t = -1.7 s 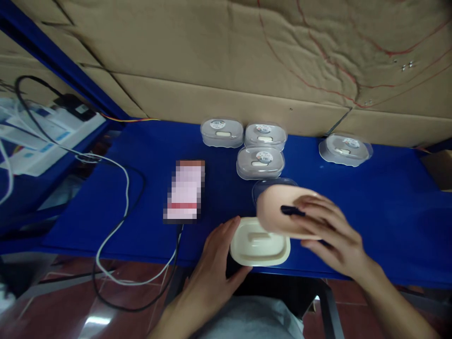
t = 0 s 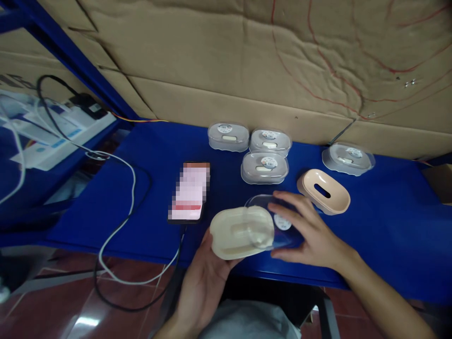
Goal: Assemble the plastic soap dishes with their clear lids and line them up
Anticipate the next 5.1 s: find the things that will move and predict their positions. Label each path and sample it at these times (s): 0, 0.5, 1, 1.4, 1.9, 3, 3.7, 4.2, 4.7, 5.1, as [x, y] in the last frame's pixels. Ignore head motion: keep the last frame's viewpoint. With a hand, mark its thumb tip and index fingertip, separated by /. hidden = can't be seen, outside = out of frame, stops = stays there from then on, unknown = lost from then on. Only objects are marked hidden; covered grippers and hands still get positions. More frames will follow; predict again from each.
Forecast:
cream soap dish base: [242, 233] [254, 231] [253, 232] [255, 232] [258, 236] [254, 231] [256, 234] [252, 232] [218, 240] [233, 236]
clear lid with sticker: [272, 222] [260, 229] [259, 232] [259, 233] [259, 233] [257, 227] [258, 230] [261, 221] [267, 204] [272, 201]
left hand: [211, 230]/[226, 215] [235, 234]/[238, 213] [245, 248]/[241, 216] [245, 245]/[245, 215] [247, 241]/[252, 218] [242, 243]/[256, 218] [245, 246]/[261, 214] [225, 229]/[249, 219] [196, 240]/[204, 223] [201, 233]/[215, 215]
right hand: [272, 252]/[270, 207] [262, 259]/[255, 221] [263, 258]/[256, 230] [263, 256]/[256, 229] [260, 266]/[255, 226] [264, 268]/[258, 221] [263, 261]/[256, 232] [265, 259]/[265, 213] [265, 226]/[265, 194] [318, 203]/[329, 168]

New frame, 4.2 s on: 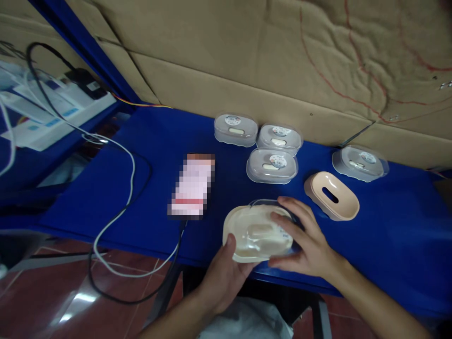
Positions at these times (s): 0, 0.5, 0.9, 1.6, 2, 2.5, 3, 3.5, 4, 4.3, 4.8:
peach soap dish tray: [332, 196] [332, 196] [331, 195] [275, 246] [267, 245] [242, 244] [251, 238] [256, 226] [251, 239] [256, 234] [249, 234]
cream soap dish base: [256, 234] [219, 238] [237, 236] [275, 243] [272, 242] [245, 240] [250, 236] [257, 224] [256, 228] [256, 234] [256, 223]
clear lid with sticker: [272, 227] [276, 207] [284, 204] [284, 204] [284, 204] [277, 205] [256, 238] [262, 225] [257, 236] [261, 237] [255, 231]
left hand: [229, 228]/[253, 219] [196, 237]/[204, 219] [202, 231]/[217, 212] [237, 239]/[257, 221] [242, 244]/[249, 216] [211, 238]/[226, 220] [224, 232]/[245, 223] [236, 226]/[242, 206] [223, 240]/[235, 221] [236, 229]/[244, 210] [228, 230]/[236, 218]
right hand: [269, 263]/[273, 215] [268, 227]/[271, 195] [326, 207]/[341, 172] [277, 277]/[275, 220] [272, 273]/[270, 228] [280, 231]/[279, 194] [267, 278]/[261, 223] [262, 266]/[263, 212] [258, 273]/[255, 223] [258, 263]/[261, 215] [253, 272]/[260, 221]

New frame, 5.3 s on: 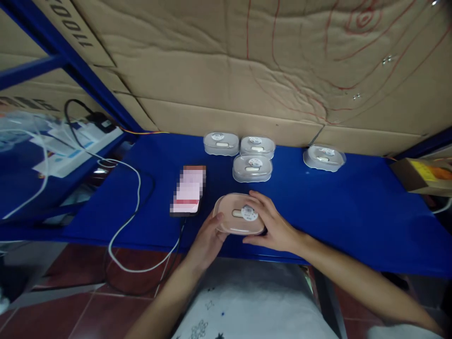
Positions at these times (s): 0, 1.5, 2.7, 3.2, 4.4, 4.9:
peach soap dish tray: [239, 215] [289, 155] stops
cream soap dish base: [239, 214] [289, 156] stops
clear lid with sticker: [241, 214] [291, 152] stops
grey soap dish tray: [324, 158] [324, 158] [256, 232] [252, 232] [293, 180] [293, 180]
cream soap dish base: [323, 159] hidden [258, 233] [256, 234] [247, 239] [246, 248]
clear lid with sticker: [326, 155] [326, 155] [265, 194] [261, 194] [261, 194] [262, 198]
left hand: [224, 210]/[230, 199] [239, 224]/[246, 217] [248, 254]/[239, 207] [247, 257]/[241, 208] [235, 238]/[226, 203] [230, 236]/[237, 219]
right hand: [244, 244]/[244, 200] [296, 161]/[298, 138] [271, 213]/[266, 187] [265, 262]/[251, 230] [291, 193]/[292, 176] [265, 216]/[261, 195]

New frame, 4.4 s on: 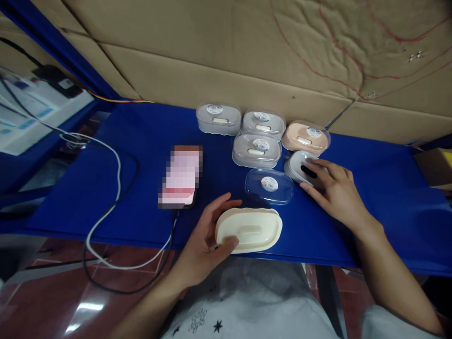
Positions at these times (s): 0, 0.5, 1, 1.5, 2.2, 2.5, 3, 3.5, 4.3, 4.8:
cream soap dish base: [249, 231] [249, 241] [250, 225] [253, 221] [251, 224] [248, 226] [248, 228] [250, 229] [254, 228] [249, 227]
clear lid with sticker: [269, 186] [269, 190] [256, 220] [256, 220] [256, 224] [253, 227] [252, 232] [254, 232] [256, 223] [252, 223]
left hand: [238, 238]/[227, 196] [233, 238]/[240, 215] [226, 210]/[241, 207] [232, 213]/[245, 204] [228, 212]/[246, 199] [228, 219]/[249, 202] [241, 250]/[250, 209] [245, 251]/[253, 209] [234, 206]/[251, 201] [218, 199]/[246, 197]
right hand: [303, 185]/[305, 166] [271, 211]/[268, 186] [269, 250]/[258, 211] [265, 253]/[254, 212] [266, 252]/[254, 219] [264, 249]/[253, 225] [267, 242]/[255, 237] [264, 255]/[254, 234] [273, 268]/[264, 207] [269, 255]/[262, 215]

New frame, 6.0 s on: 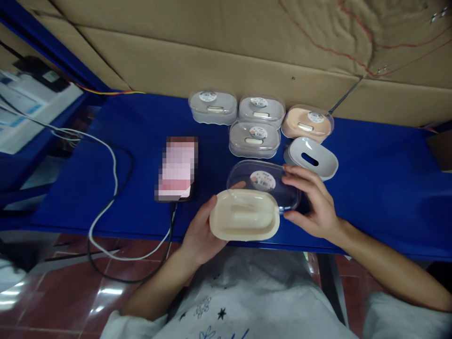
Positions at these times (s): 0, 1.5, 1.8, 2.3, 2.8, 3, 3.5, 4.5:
grey soap dish tray: [311, 158] [251, 224] [250, 221] [248, 218] [247, 219] [246, 218] [258, 253] [246, 213]
cream soap dish base: [244, 215] [247, 221] [247, 219] [249, 216] [246, 216] [245, 215] [257, 250] [243, 211]
clear lid with sticker: [263, 186] [253, 177] [253, 177] [253, 177] [253, 177] [253, 177] [253, 179] [248, 208]
left hand: [219, 195]/[243, 188] [234, 220]/[252, 195] [223, 219]/[245, 204] [231, 211]/[251, 198] [223, 203]/[239, 207] [224, 200]/[242, 203] [235, 231]/[265, 227] [211, 195]/[239, 200]
right hand: [282, 219]/[283, 180] [259, 253]/[251, 217] [259, 253]/[254, 216] [259, 237]/[245, 218] [265, 254]/[255, 235] [265, 247]/[254, 237] [271, 210]/[265, 179] [275, 237]/[271, 205]

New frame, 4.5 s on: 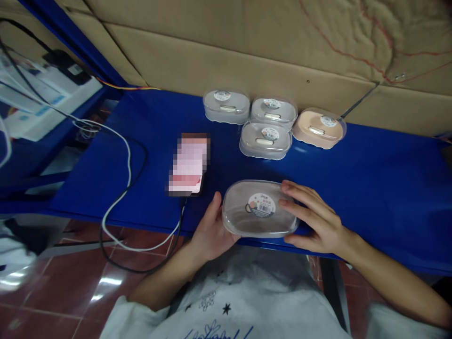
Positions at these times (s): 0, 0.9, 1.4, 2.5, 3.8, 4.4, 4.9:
grey soap dish tray: [258, 211] [259, 209] [260, 221] [315, 181] [376, 152] stops
cream soap dish base: [257, 209] [257, 208] [261, 217] [314, 180] [373, 153] stops
clear lid with sticker: [261, 206] [261, 204] [263, 221] [318, 177] [380, 147] stops
grey soap dish with base: [266, 141] [266, 141] [266, 141] [266, 141] [266, 151] [272, 211] [270, 209]
clear lid with sticker: [267, 137] [267, 137] [267, 137] [267, 137] [268, 146] [285, 182] [292, 161]
left hand: [221, 192]/[249, 198] [231, 197]/[253, 195] [251, 245]/[259, 202] [252, 217]/[244, 186] [255, 222]/[257, 201] [264, 230]/[250, 187] [261, 227]/[251, 187]
right hand: [284, 237]/[283, 205] [279, 233]/[275, 195] [275, 242]/[277, 193] [312, 203]/[321, 165] [273, 170]/[271, 140] [295, 207]/[286, 174] [297, 186]/[291, 166]

